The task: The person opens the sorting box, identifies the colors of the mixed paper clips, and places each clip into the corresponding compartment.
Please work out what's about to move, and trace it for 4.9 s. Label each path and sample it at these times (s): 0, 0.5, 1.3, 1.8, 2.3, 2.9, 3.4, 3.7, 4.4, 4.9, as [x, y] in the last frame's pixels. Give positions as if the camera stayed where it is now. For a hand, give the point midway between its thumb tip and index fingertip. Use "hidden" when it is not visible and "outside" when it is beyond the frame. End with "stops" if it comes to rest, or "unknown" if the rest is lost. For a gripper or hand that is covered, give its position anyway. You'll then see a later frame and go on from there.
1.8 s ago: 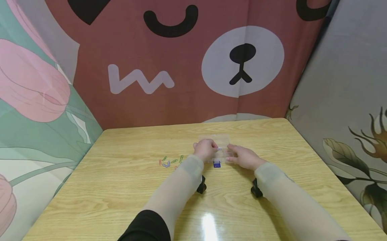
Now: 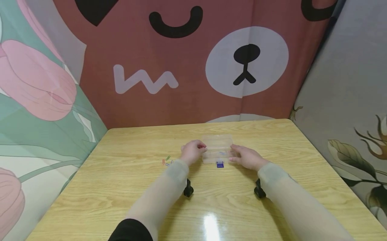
pink paper clip: [163, 162] [163, 162] [163, 162] [163, 162] [164, 162] [164, 160] [164, 160] [164, 159] [165, 153] [172, 149]
left hand: [208, 148] [194, 149] [172, 153] [163, 158] [164, 162] [164, 162] [163, 163] [162, 162] [165, 154] [172, 151]

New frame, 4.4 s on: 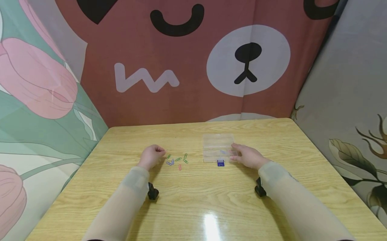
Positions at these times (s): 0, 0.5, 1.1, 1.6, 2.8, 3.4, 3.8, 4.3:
pink paper clip: [166, 151] [173, 148] [188, 144] [200, 145] [215, 146] [219, 146] [227, 147] [231, 149]
left hand: [166, 152] [173, 149] [189, 146] [201, 146] [215, 147] [219, 148] [228, 148] [231, 150]

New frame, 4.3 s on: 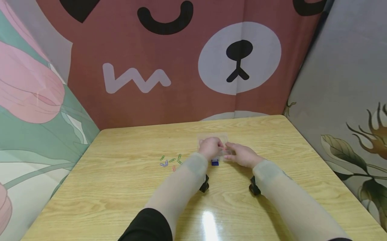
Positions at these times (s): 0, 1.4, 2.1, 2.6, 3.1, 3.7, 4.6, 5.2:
green paper clip: [162, 158] [162, 158] [162, 158] [162, 158] [162, 158] [161, 158] [161, 154] [170, 147]
left hand: [225, 149] [203, 146] [168, 149] [162, 157] [162, 159] [161, 160] [161, 156] [169, 149]

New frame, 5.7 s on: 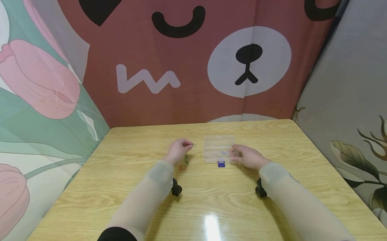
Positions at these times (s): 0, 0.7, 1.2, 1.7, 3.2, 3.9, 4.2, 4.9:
green paper clip: [195, 145] [219, 147] [227, 146] [228, 147] [216, 153] stops
left hand: [194, 146] [218, 146] [226, 146] [228, 148] [212, 146] [182, 148] [173, 151] [170, 163]

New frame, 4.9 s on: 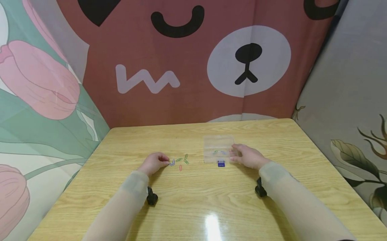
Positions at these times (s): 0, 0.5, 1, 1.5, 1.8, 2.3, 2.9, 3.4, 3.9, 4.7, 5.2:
blue paper clip: [171, 164] [171, 163] [170, 164] [170, 162] [173, 158] [184, 153] [203, 148] [215, 147] [223, 147] stops
left hand: [170, 163] [171, 164] [171, 165] [170, 163] [172, 158] [184, 153] [203, 148] [215, 147] [222, 148] stops

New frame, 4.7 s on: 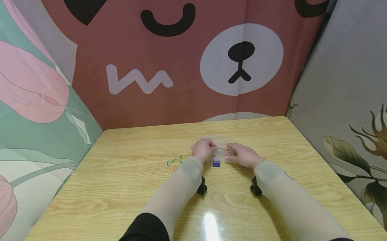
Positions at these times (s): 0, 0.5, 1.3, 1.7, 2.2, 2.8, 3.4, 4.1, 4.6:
blue paper clip: [168, 163] [168, 163] [168, 163] [168, 163] [168, 163] [168, 163] [168, 163] [168, 162] [173, 157]
left hand: [219, 149] [219, 150] [208, 147] [191, 148] [177, 152] [170, 160] [169, 164] [168, 162] [173, 156]

